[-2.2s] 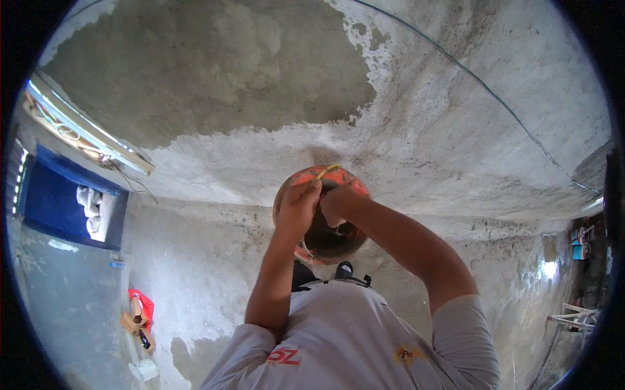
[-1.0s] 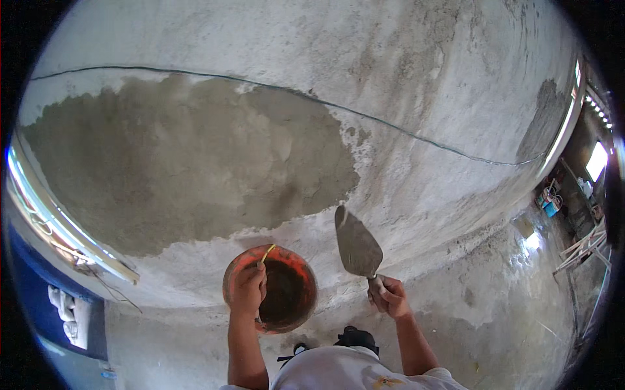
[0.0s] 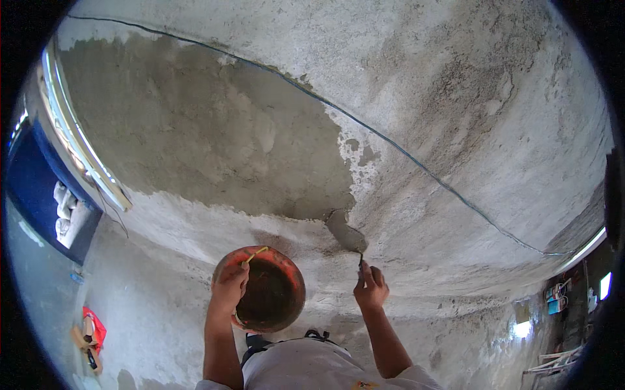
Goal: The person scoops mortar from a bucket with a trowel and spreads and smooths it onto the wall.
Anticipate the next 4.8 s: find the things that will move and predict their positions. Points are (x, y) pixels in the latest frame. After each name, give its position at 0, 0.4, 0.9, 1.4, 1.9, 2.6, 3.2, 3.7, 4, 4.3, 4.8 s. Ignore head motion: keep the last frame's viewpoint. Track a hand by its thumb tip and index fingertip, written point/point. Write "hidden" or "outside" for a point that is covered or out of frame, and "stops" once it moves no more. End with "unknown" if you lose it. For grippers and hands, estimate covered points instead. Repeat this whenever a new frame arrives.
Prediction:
orange mortar bucket: (260, 289) (239, 282) (237, 294) (229, 297) (229, 303) (233, 308) (226, 301) (228, 307) (233, 302) stops
pointed metal trowel: (348, 234) (348, 228) (340, 232) (357, 241) (334, 244) (367, 229) (370, 209) (349, 242) (333, 236) (358, 227) (353, 252)
left hand: (246, 263)/(248, 272) (229, 257)/(227, 279) (225, 264)/(222, 285) (220, 271)/(216, 291) (217, 275)/(216, 297) (221, 282)/(216, 300) (216, 277)/(214, 296) (218, 279)/(216, 299) stops
right hand: (362, 274)/(364, 263) (357, 271)/(363, 259) (347, 276)/(353, 264) (356, 283)/(363, 271) (354, 278)/(357, 266) (368, 272)/(375, 260) (367, 257)/(376, 246) (352, 286)/(359, 274) (354, 269)/(357, 256) (363, 273)/(368, 260) (355, 289)/(361, 278)

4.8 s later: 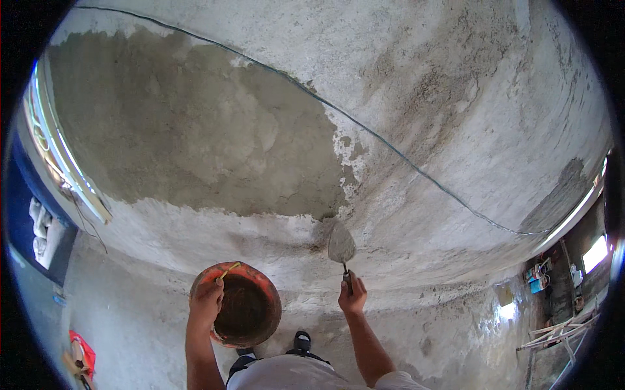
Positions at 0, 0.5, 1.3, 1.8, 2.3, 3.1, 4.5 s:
orange mortar bucket: (236, 304) (231, 304) (236, 295) (227, 292) (239, 294) (220, 286) (222, 290)
pointed metal trowel: (341, 245) (333, 244) (307, 276) (235, 299) (244, 313) (351, 244) (349, 224)
left hand: (220, 279)/(219, 299) (218, 279)/(217, 300) (224, 267)/(229, 281) (222, 266)/(220, 289) (230, 263)/(230, 280) (201, 258)/(204, 267) (201, 263)/(200, 277)
right hand: (346, 280)/(351, 269) (351, 275)/(352, 264) (322, 319)/(328, 307) (255, 304)/(257, 301) (255, 308)/(260, 310) (364, 286)/(352, 287) (354, 264)/(362, 253)

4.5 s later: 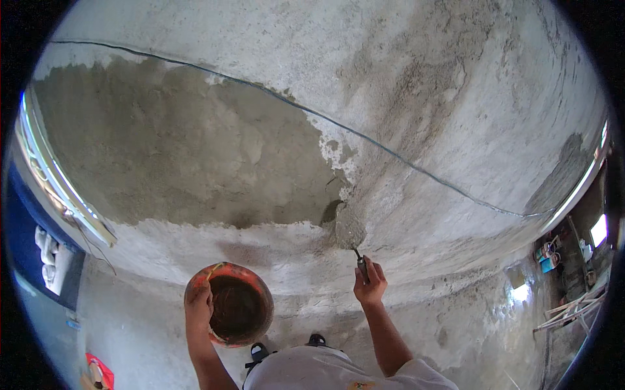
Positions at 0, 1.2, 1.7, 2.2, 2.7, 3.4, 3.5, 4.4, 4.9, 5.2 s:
orange mortar bucket: (229, 304) (233, 312) (233, 313) (230, 311) (233, 315) (233, 319) (234, 319) (233, 310) (236, 311) (243, 307)
pointed metal trowel: (350, 226) (352, 208) (351, 218) (355, 240) (332, 226) (354, 245) (359, 224) (265, 314) (246, 314) (259, 313)
left hand: (206, 279)/(207, 293) (212, 284)/(215, 298) (212, 292)/(218, 287) (211, 286)/(214, 300) (212, 289)/(215, 304) (212, 293)/(214, 310) (215, 292)/(216, 309) (223, 285)/(227, 302) (229, 285)/(230, 306) (236, 284)/(239, 305)
right hand: (359, 266)/(366, 254) (362, 255)/(369, 243) (361, 262)/(368, 249) (362, 275)/(369, 265) (354, 262)/(358, 249) (358, 280)/(365, 269) (360, 268)/(368, 256) (313, 331)/(309, 315) (266, 320)/(267, 316) (275, 313)/(274, 307)

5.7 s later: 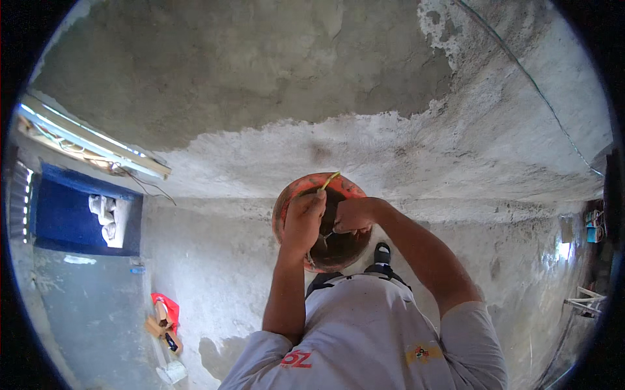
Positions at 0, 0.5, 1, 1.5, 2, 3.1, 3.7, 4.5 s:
orange mortar bucket: (323, 222) (300, 207) (307, 210) (308, 213) (302, 212) (306, 221) (299, 223) (295, 229)
pointed metal trowel: (320, 244) (404, 182) (428, 139) (426, 129) (423, 119) (423, 116) (406, 149) (424, 109)
left hand: (321, 191)/(322, 208) (264, 194)/(269, 211) (269, 190)/(275, 204) (272, 188)/(276, 206) (268, 190)/(279, 189) (281, 196)/(281, 213) (273, 197)/(277, 216) (272, 204)/(274, 213)
right hand: (345, 232)/(351, 232) (440, 210)/(426, 215) (443, 185)/(450, 172) (429, 172)/(438, 161) (431, 166)/(439, 153) (425, 165)/(434, 155) (418, 196)/(425, 183) (431, 159)/(437, 145)

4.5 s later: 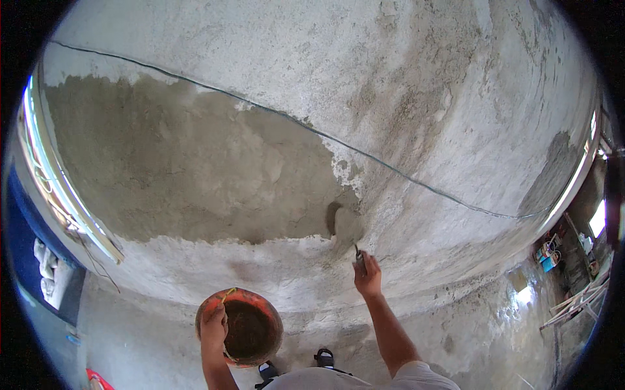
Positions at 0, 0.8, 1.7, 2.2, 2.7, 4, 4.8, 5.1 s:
orange mortar bucket: (240, 327) (233, 318) (258, 330) (234, 310) (235, 319) (223, 317) (236, 320) (236, 323)
pointed metal trowel: (348, 226) (261, 331) (265, 337) (304, 297) (361, 230) (337, 186) (365, 222) (348, 180)
left hand: (220, 305)/(222, 312) (221, 298)/(225, 319) (251, 301)/(256, 302) (211, 299)/(217, 298) (208, 295)/(213, 303) (202, 296)/(205, 293) (212, 298)/(220, 300) (216, 300)/(222, 301)
right hand: (356, 266)/(360, 254) (304, 333)/(299, 323) (284, 334)/(290, 335) (343, 306)/(334, 313) (374, 253)/(378, 238) (367, 227)/(369, 213) (380, 257)/(384, 245) (372, 227)/(376, 213)

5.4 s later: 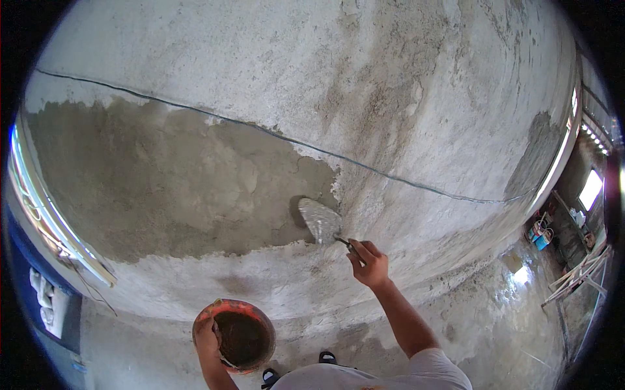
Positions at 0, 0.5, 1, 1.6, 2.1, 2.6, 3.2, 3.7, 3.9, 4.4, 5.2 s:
orange mortar bucket: (234, 335) (241, 333) (239, 337) (240, 335) (249, 332) (243, 337) (243, 342) (247, 342) (244, 336) (216, 338) (187, 307)
pointed metal trowel: (320, 220) (348, 211) (337, 189) (325, 184) (344, 195) (358, 219) (331, 241) (354, 244) (354, 282) (285, 321) (310, 342)
left hand: (207, 316)/(214, 316) (217, 312)/(220, 324) (215, 316)/(220, 324) (218, 312)/(222, 322) (225, 311)/(231, 308) (220, 316)/(225, 326) (220, 320)/(224, 331) (222, 324)/(228, 316) (224, 316)/(228, 321) (210, 315)/(211, 335) (171, 278)/(175, 300)
right hand: (353, 253)/(352, 240) (364, 251)/(368, 236) (355, 236)/(361, 220) (352, 231)/(354, 215) (364, 240)/(368, 224) (365, 260)/(371, 246) (355, 274)/(356, 261) (361, 280)/(368, 269) (355, 318)/(360, 310) (308, 353)/(300, 352) (334, 364)/(335, 358)

